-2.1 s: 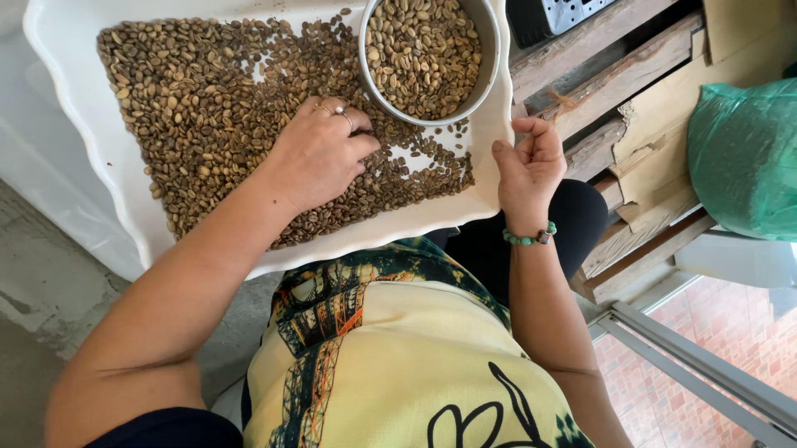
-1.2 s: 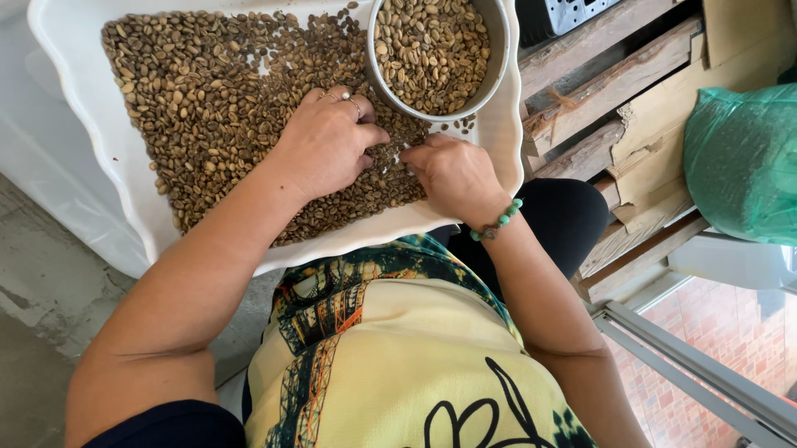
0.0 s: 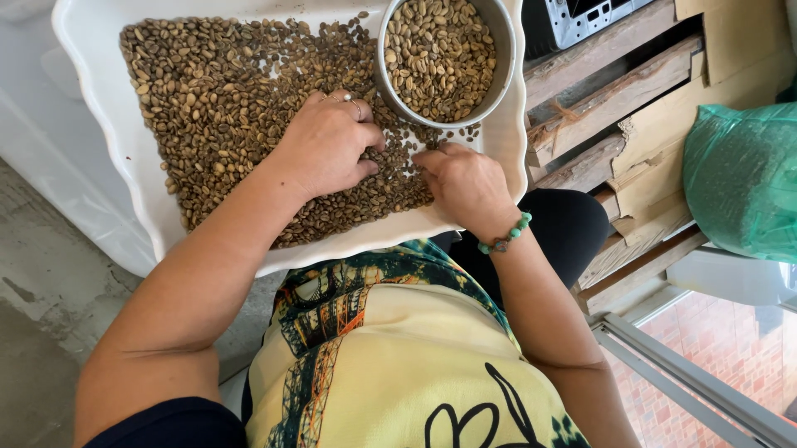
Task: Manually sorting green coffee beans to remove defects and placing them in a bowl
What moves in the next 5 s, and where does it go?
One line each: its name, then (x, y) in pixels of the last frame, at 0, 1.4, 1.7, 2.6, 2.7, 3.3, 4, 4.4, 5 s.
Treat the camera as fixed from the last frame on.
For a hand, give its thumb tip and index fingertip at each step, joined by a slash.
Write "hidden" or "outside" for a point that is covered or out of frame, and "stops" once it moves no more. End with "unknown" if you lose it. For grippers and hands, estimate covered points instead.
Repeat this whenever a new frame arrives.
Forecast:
left hand: (377, 169)/(375, 150) (370, 153)/(383, 112) (375, 168)/(385, 140) (379, 174)/(387, 160) (378, 170)/(383, 157) (385, 162)/(387, 164) (404, 162)/(397, 167) (407, 163)/(395, 170) (416, 167)/(406, 178)
right hand: (426, 173)/(417, 160) (442, 172)/(434, 162) (436, 180)/(428, 167) (491, 155)/(495, 147) (500, 150)/(515, 125) (504, 146)/(523, 121) (501, 143)/(517, 124) (502, 143)/(517, 125) (427, 176)/(415, 161)

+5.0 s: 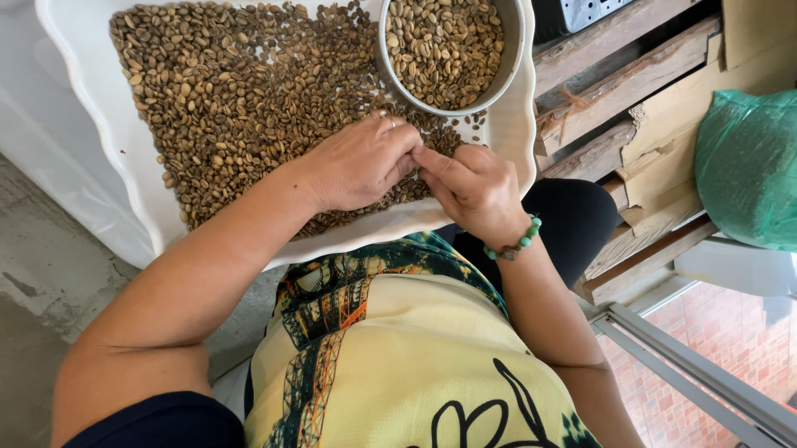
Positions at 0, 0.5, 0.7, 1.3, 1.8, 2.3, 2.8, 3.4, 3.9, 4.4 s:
left hand: (418, 158)/(408, 169) (412, 161)/(406, 175) (399, 170)/(398, 184) (388, 174)/(386, 185) (391, 171)/(391, 177) (395, 175)/(392, 171) (392, 167)/(390, 169) (388, 163)/(387, 171) stops
right hand: (429, 167)/(418, 151) (422, 164)/(418, 159) (430, 166)/(433, 160) (440, 167)/(437, 160) (444, 167)/(440, 161) (406, 198)/(406, 197) (402, 203)/(411, 201) (422, 182)/(425, 186) (404, 193)/(416, 192) (428, 184)/(431, 189)

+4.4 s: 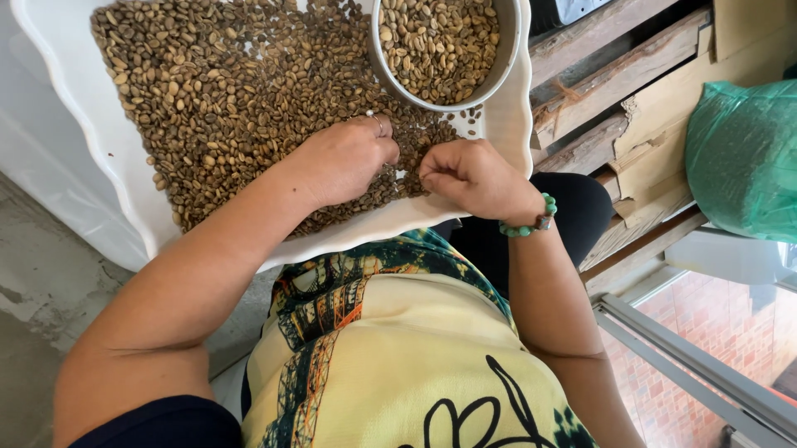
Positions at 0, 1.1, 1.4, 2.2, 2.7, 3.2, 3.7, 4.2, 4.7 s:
left hand: (380, 160)/(387, 167) (380, 170)/(386, 166) (379, 168)/(387, 166) (374, 160)/(388, 165) (371, 166)/(378, 166) (364, 161)/(369, 162) (363, 168)/(367, 166) (369, 156)/(385, 152) (386, 156)/(382, 151)
right hand: (426, 180)/(429, 185) (459, 173)/(447, 184) (457, 167)/(444, 176) (396, 195)/(404, 194) (403, 199)/(415, 196) (411, 197)/(422, 196) (448, 155)/(446, 170) (464, 32)/(448, 44) (516, 92)/(518, 82)

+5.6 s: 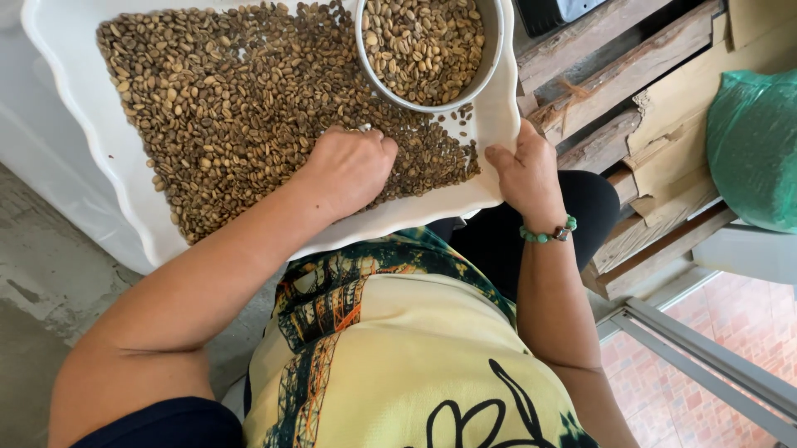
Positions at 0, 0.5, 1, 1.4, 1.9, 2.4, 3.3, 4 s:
white scalloped tray of coffee beans: (281, 98) (283, 100) (282, 99) (282, 99) (279, 100) (265, 99) stops
left hand: (383, 160)/(376, 165) (364, 157)/(364, 166) (374, 157)/(371, 165) (370, 152)/(367, 163) (352, 111)/(367, 120) (350, 103)/(339, 44) (350, 108)/(336, 43) (350, 111)/(337, 44)
right hand: (493, 149)/(498, 131) (493, 152)/(498, 131) (493, 152)/(499, 132) (493, 151)/(499, 132) (498, 147)/(510, 101) (500, 126)/(522, 88) (417, 142)/(419, 148) (458, 141)/(449, 138)

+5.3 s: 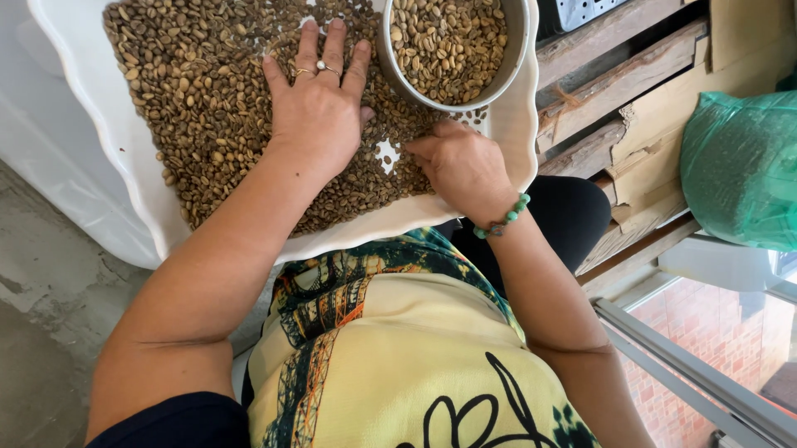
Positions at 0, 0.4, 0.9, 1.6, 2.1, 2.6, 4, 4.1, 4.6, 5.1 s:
white scalloped tray of coffee beans: (295, 95) (295, 95) (295, 95) (295, 95) (313, 95) (315, 98) (299, 71) (297, 67) (293, 61) (298, 59)
left hand: (376, 111)/(361, 42) (376, 110)/(362, 43) (377, 121)/(365, 49) (344, 139)/(356, 90) (340, 131)/(350, 94) (320, 101)/(343, 81) (313, 47)/(326, 38) (308, 30)/(326, 31) outside outside
right hand: (425, 155)/(407, 149) (425, 147)/(420, 147) (421, 142)/(404, 117) (438, 32)/(429, 2) (505, 139)/(518, 108) (507, 145)/(512, 125) (499, 31)/outside (498, 31)/outside (505, 28)/outside (503, 25)/outside

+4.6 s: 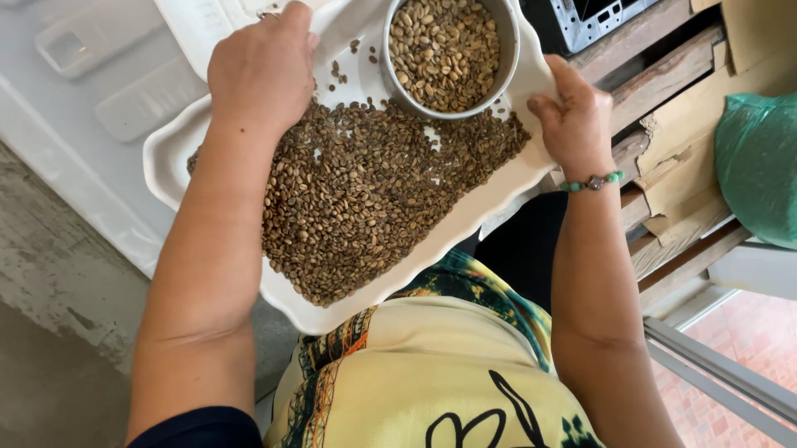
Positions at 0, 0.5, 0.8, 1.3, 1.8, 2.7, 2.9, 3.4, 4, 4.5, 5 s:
left hand: (309, 38)/(296, 40) (330, 38)/(300, 40) (327, 39)/(303, 30) (323, 44)/(299, 9) (319, 48)/(295, 24) (317, 50)/(293, 19) (319, 45)/(290, 31) (319, 46)/(297, 0) (320, 50)/(295, 14) stops
right hand: (537, 98)/(539, 63) (534, 95)/(555, 64) (409, 171)/(411, 141) (441, 181)/(413, 187) (457, 161)/(454, 151) (462, 185)/(448, 183) (453, 191)/(445, 184) (459, 176)/(461, 180) (464, 154)/(454, 159) (447, 148)/(431, 148) (434, 148)/(423, 145)

